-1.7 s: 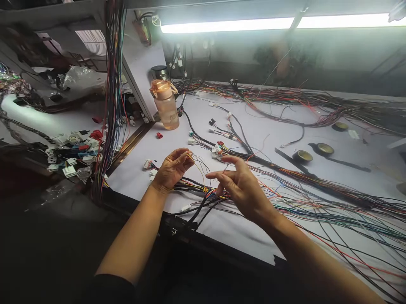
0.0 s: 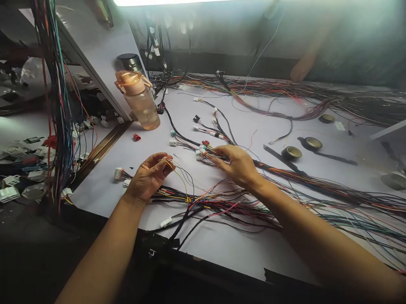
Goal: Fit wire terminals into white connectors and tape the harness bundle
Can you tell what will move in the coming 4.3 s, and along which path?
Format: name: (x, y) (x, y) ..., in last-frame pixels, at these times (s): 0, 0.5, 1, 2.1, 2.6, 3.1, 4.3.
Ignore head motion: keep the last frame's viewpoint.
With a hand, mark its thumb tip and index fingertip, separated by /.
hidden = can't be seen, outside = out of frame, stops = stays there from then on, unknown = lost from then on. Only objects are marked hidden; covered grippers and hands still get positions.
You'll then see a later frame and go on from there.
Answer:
small white connector with orange seals: (167, 161) (171, 161) (170, 161) (170, 164) (176, 168) (178, 172) (183, 177)
left hand: (165, 162)/(164, 156) (169, 162)/(167, 157) (169, 161)/(167, 156) (167, 165)/(167, 159) (172, 171)/(173, 163) (176, 176)/(176, 169) (181, 178)/(180, 170)
right hand: (212, 157)/(213, 153) (211, 154)/(211, 159) (210, 156)/(210, 160) (191, 202)/(190, 211) (183, 193)/(186, 206) (183, 191)/(184, 204) (184, 189)/(184, 195)

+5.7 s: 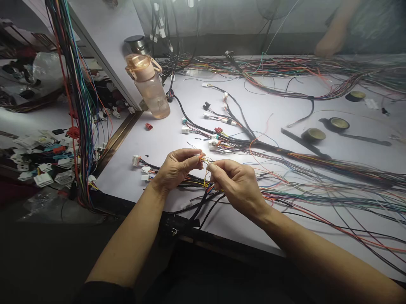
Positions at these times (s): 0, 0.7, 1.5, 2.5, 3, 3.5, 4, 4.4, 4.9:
small white connector with orange seals: (202, 157) (206, 160) (207, 161) (208, 160) (211, 163) (205, 157) (200, 154) (199, 154) (206, 153)
left hand: (198, 159)/(199, 152) (204, 169)/(205, 160) (206, 169)/(207, 160) (207, 167)/(207, 160) (211, 168)/(211, 162) (206, 161)/(206, 155) (198, 157)/(197, 151) (197, 155)/(197, 150) (203, 156)/(203, 151)
right hand: (210, 166)/(208, 176) (210, 166)/(214, 182) (215, 168)/(211, 172) (215, 166)/(210, 169) (218, 168)/(215, 172) (222, 169)/(217, 171) (224, 189)/(226, 188) (214, 178)/(208, 174) (219, 183)/(224, 185)

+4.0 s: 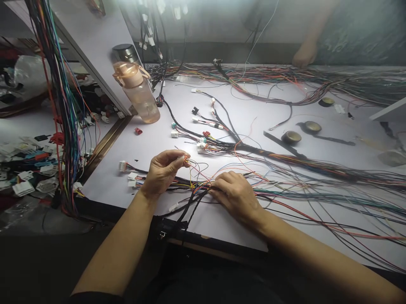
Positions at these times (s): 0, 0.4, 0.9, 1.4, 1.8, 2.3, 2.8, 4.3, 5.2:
small white connector with orange seals: (186, 158) (184, 158) (192, 157) (189, 161) (183, 162) (184, 160) (185, 161) (197, 154) (183, 169)
left hand: (184, 161)/(183, 155) (183, 159)/(183, 154) (188, 159)/(189, 155) (187, 162)/(186, 157) (183, 163)/(180, 158) (184, 161)/(182, 158) (186, 161)/(184, 158) (197, 154)/(198, 153) (184, 168)/(182, 165)
right hand: (211, 190)/(213, 189) (199, 180)/(195, 176) (206, 185)/(211, 186) (201, 187)/(205, 153) (201, 183)/(203, 186) (223, 157)/(217, 154) (216, 148)/(217, 149) (214, 152)/(217, 155) (252, 165)/(244, 165)

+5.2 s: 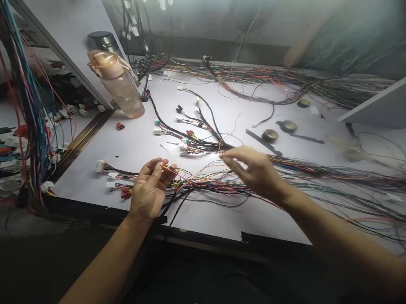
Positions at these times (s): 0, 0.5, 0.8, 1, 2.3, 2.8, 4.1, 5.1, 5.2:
right hand: (227, 160)/(221, 161) (226, 220)/(216, 207) (242, 211)/(233, 199) (237, 204)/(232, 188) (236, 215)/(230, 208) (235, 208)/(230, 203) (227, 195)/(225, 197) (238, 187)/(239, 194) (239, 186)/(240, 193)

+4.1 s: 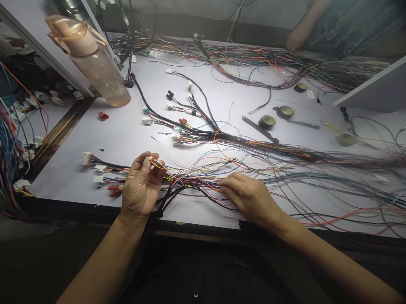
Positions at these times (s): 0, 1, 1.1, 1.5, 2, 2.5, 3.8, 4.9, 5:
left hand: (151, 159)/(149, 155) (151, 158)/(148, 155) (152, 158)/(149, 155) (152, 157)/(149, 155) (153, 158)/(149, 155) (150, 159)/(147, 155) (168, 190)/(165, 178) (173, 191)/(176, 183) (173, 190)/(177, 182)
right hand: (224, 186)/(221, 187) (234, 177)/(235, 184) (236, 176)/(236, 183) (235, 168)/(232, 174) (220, 177)/(221, 183) (216, 178)/(221, 185) (202, 184)/(203, 190) (193, 186)/(192, 192) (191, 185)/(190, 190)

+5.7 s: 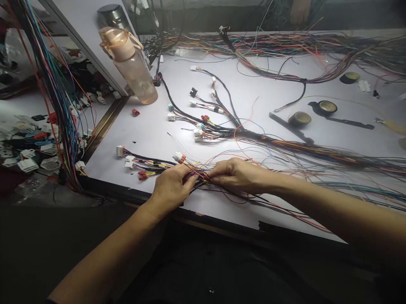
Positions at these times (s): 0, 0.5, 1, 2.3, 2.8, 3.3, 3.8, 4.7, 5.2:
right hand: (214, 182)/(204, 184) (212, 176)/(211, 180) (212, 174)/(214, 176) (216, 170)/(213, 172) (217, 170)/(212, 170) (219, 165)/(220, 170) (219, 164)/(220, 171) (217, 161)/(222, 160) (214, 167)/(211, 164)

